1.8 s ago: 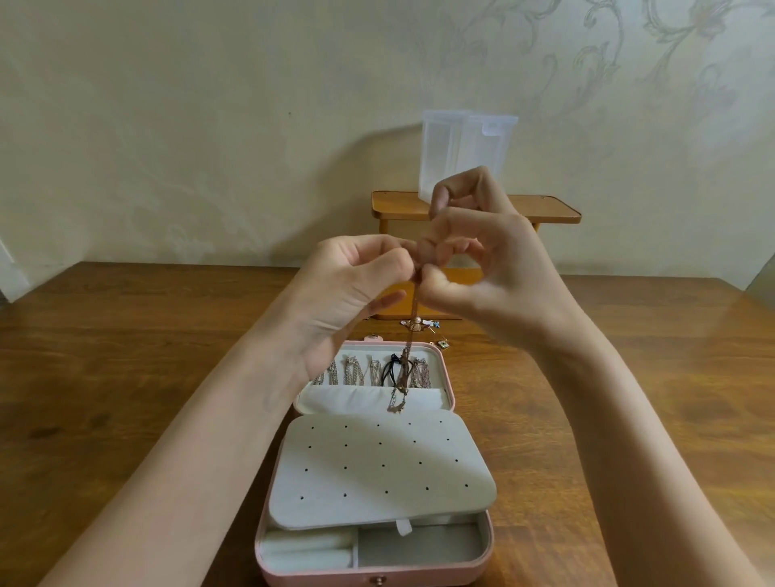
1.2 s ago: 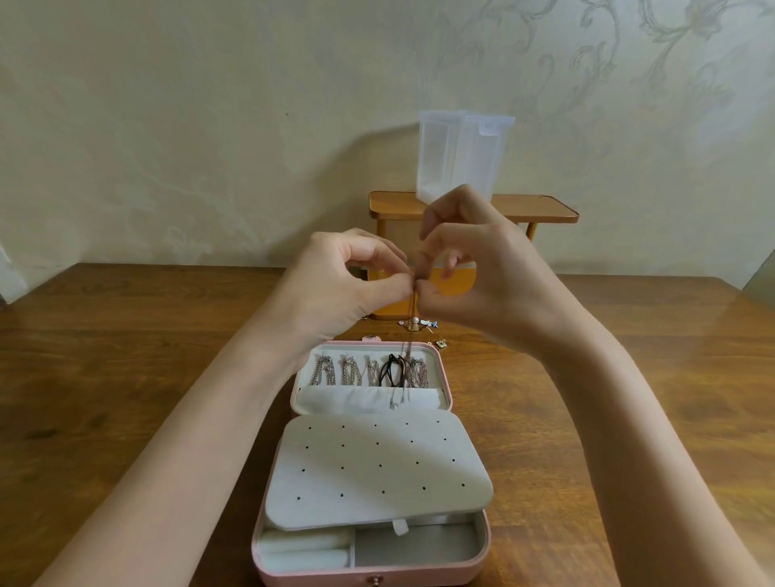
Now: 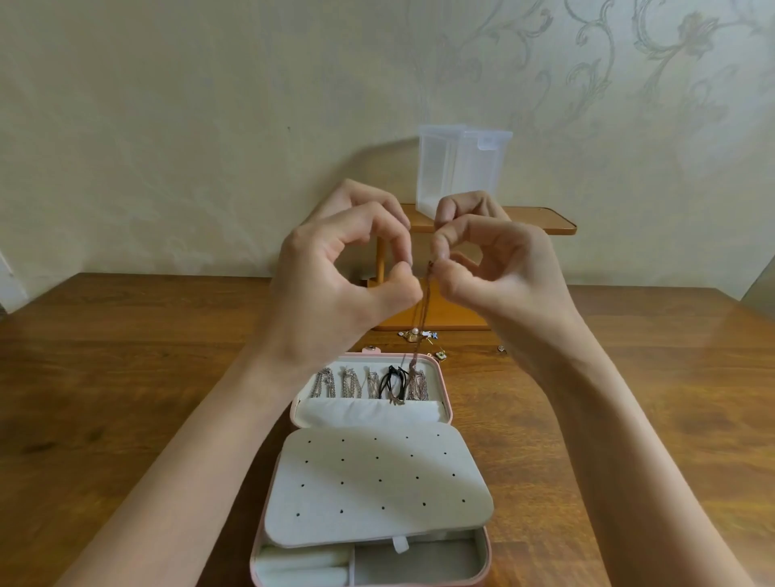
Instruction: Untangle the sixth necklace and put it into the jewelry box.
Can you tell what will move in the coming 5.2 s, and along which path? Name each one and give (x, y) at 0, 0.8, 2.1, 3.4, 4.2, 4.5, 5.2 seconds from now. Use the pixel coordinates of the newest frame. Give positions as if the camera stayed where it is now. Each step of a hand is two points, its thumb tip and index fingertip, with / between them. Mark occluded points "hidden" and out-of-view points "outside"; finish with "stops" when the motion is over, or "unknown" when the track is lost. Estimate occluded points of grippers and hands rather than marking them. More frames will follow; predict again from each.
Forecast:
thin rose-gold pendant necklace: (418, 335) (433, 372) (417, 363) (404, 346) (413, 357) (414, 353) (396, 366)
left hand: (417, 267)/(417, 267) (442, 323)/(443, 317) (435, 310)/(424, 301) (418, 291)/(412, 288) (425, 301)/(417, 299) (423, 293)/(422, 291) (413, 276)/(406, 277)
right hand: (426, 277)/(425, 272) (436, 329)/(423, 329) (414, 309)/(411, 318) (410, 297)/(422, 259) (420, 304)/(435, 263) (413, 293)/(432, 255) (404, 287)/(391, 254)

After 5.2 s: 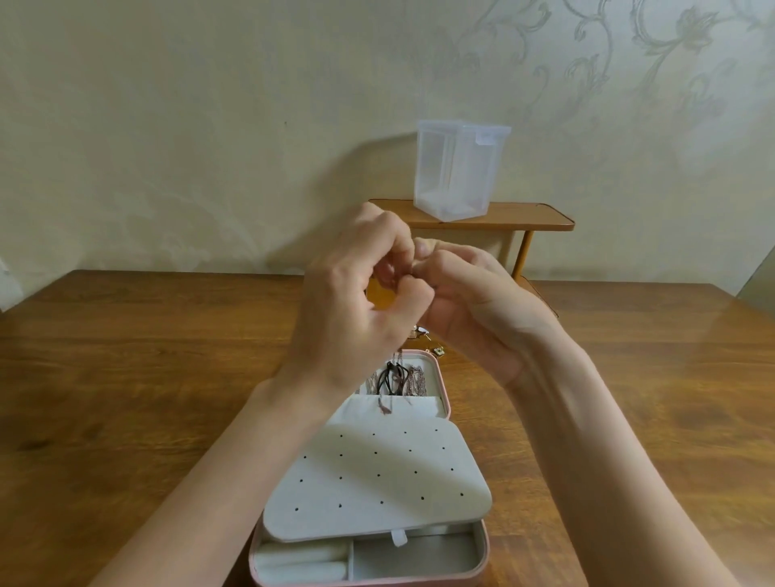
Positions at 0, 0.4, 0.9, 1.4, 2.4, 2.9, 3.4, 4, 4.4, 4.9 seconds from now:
thin rose-gold pendant necklace: (395, 361) (412, 349) (388, 335) (369, 333) (417, 340) (412, 343) (394, 341) (412, 291) (380, 262) (398, 272)
left hand: (411, 271)/(405, 272) (414, 287)/(408, 250) (406, 267)/(388, 241) (393, 256)/(408, 243) (409, 282)/(420, 283) (422, 285)/(413, 286) (393, 271)/(401, 278) (383, 255)/(381, 260) (343, 247)/(340, 246) (352, 264)/(339, 258)
right hand: (402, 281)/(389, 249) (398, 286)/(422, 261) (390, 273)/(408, 254) (392, 269)/(390, 272) (415, 274)/(430, 288) (408, 282)/(409, 281) (396, 284)/(401, 295) (433, 259)/(459, 266) (433, 278)/(457, 285) (447, 269)/(460, 268)

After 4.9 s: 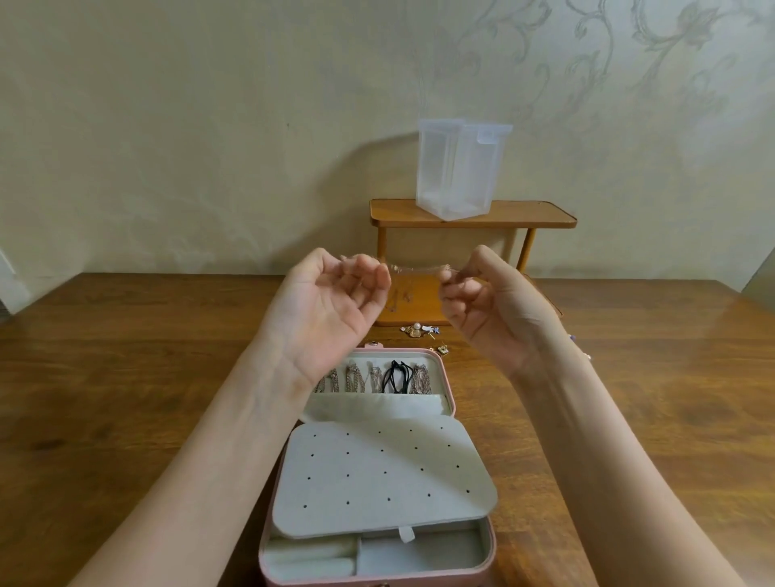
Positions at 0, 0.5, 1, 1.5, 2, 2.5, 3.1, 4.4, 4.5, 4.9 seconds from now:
thin rose-gold pendant necklace: (402, 272) (410, 271) (404, 290) (358, 278) (357, 321) (390, 268) (400, 183) (371, 321) (379, 306) (421, 277)
left hand: (357, 265)/(344, 259) (364, 257)/(361, 254) (372, 281)/(373, 228) (326, 271)/(343, 250) (392, 229)/(420, 216) (359, 269)/(372, 290) (377, 295)/(404, 320) (420, 264)/(435, 288) (406, 255)/(404, 295) (357, 335)/(357, 344)
right hand: (451, 269)/(463, 268) (475, 264)/(460, 252) (478, 246)/(472, 241) (489, 242)/(489, 221) (419, 307)/(420, 298) (427, 259)/(425, 264) (454, 78)/(435, 89) (384, 274)/(376, 302) (394, 283)/(391, 299) (417, 219)/(414, 236)

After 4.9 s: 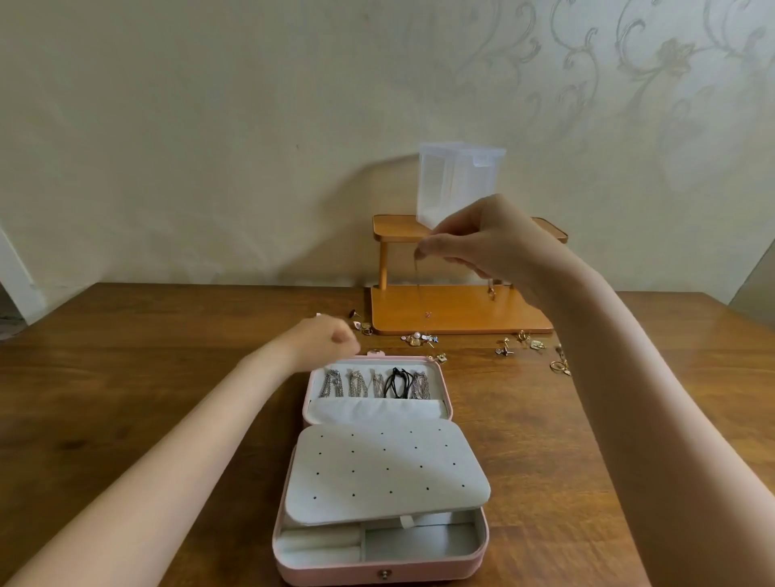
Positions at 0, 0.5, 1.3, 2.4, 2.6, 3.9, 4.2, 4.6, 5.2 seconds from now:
thin rose-gold pendant necklace: (420, 288) (401, 290) (321, 336) (320, 342) (317, 354) (326, 376) (336, 377) (328, 389) (330, 383)
left hand: (360, 342)/(360, 350) (347, 314)/(351, 317) (351, 313)/(353, 312) (352, 309)/(356, 311) (348, 288)/(361, 315) (351, 329)/(368, 313) (346, 328)/(360, 307) (348, 348)/(347, 343) (338, 333)/(326, 330)
right hand: (416, 237)/(413, 251) (416, 220)/(411, 234) (357, 240)/(355, 255) (356, 251)/(354, 265) (350, 263)/(350, 277) (372, 303)/(378, 317) (389, 319)/(396, 331) (344, 342)/(356, 351) (368, 315)/(381, 324)

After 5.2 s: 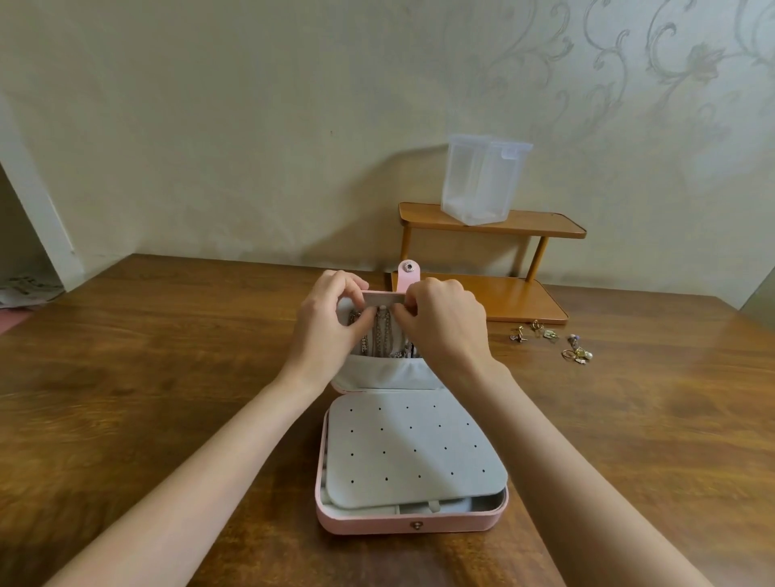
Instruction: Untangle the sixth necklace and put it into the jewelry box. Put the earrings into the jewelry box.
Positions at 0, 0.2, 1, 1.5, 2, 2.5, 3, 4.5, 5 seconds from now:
thin rose-gold pendant necklace: (383, 333) (384, 334) (385, 337) (373, 350) (373, 350) hidden hidden hidden hidden
pink jewelry box: (408, 415) (410, 416) (409, 416) (407, 419) (407, 436) (409, 432) (404, 431) (419, 436) (420, 442)
left hand: (370, 306)/(361, 301) (371, 308)/(376, 290) (376, 308)/(389, 289) (357, 300)/(372, 292) (360, 323)/(364, 316) (366, 432)/(397, 385) (326, 344)/(335, 324) (379, 334)/(376, 331) (435, 346)/(425, 344)
right hand: (399, 291)/(409, 300) (401, 310)/(413, 316) (396, 313)/(390, 312) (388, 346)/(373, 347) (463, 319)/(459, 323) (461, 356)/(448, 367) (425, 343)/(424, 320) (460, 349)/(447, 348) (450, 344)/(418, 347)

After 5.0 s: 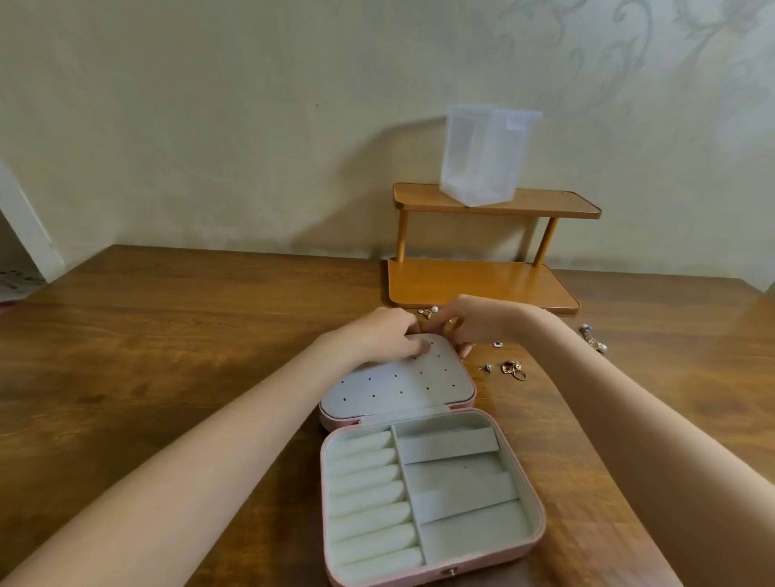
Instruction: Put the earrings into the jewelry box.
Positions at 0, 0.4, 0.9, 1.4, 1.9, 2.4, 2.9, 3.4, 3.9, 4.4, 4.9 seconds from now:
pink jewelry box: (418, 445) (414, 452) (422, 455) (414, 401) (410, 398) (409, 404) (407, 400) (410, 397) (418, 392) stops
small dark earring: hidden hidden (445, 371) (400, 395) (392, 401) (380, 390) (351, 413) (353, 412) hidden hidden hidden
left hand: (433, 341)/(423, 339) (395, 350)/(405, 333) (413, 584)/(428, 437) (380, 403)/(386, 363) (396, 397)/(401, 389) (352, 350)/(364, 369) (352, 390)/(364, 386) (360, 399)/(369, 384) (407, 379)/(414, 377) (409, 376)/(423, 380) (415, 376)/(429, 383)
right hand: (450, 339)/(416, 342) (455, 350)/(445, 346) (445, 372)/(437, 367) (396, 378)/(394, 386) (397, 409)/(393, 399) (383, 383)/(378, 391) (357, 407)/(353, 416) (349, 390)/(366, 390) (526, 361)/(517, 356) (512, 354)/(498, 348) (519, 361)/(507, 359)

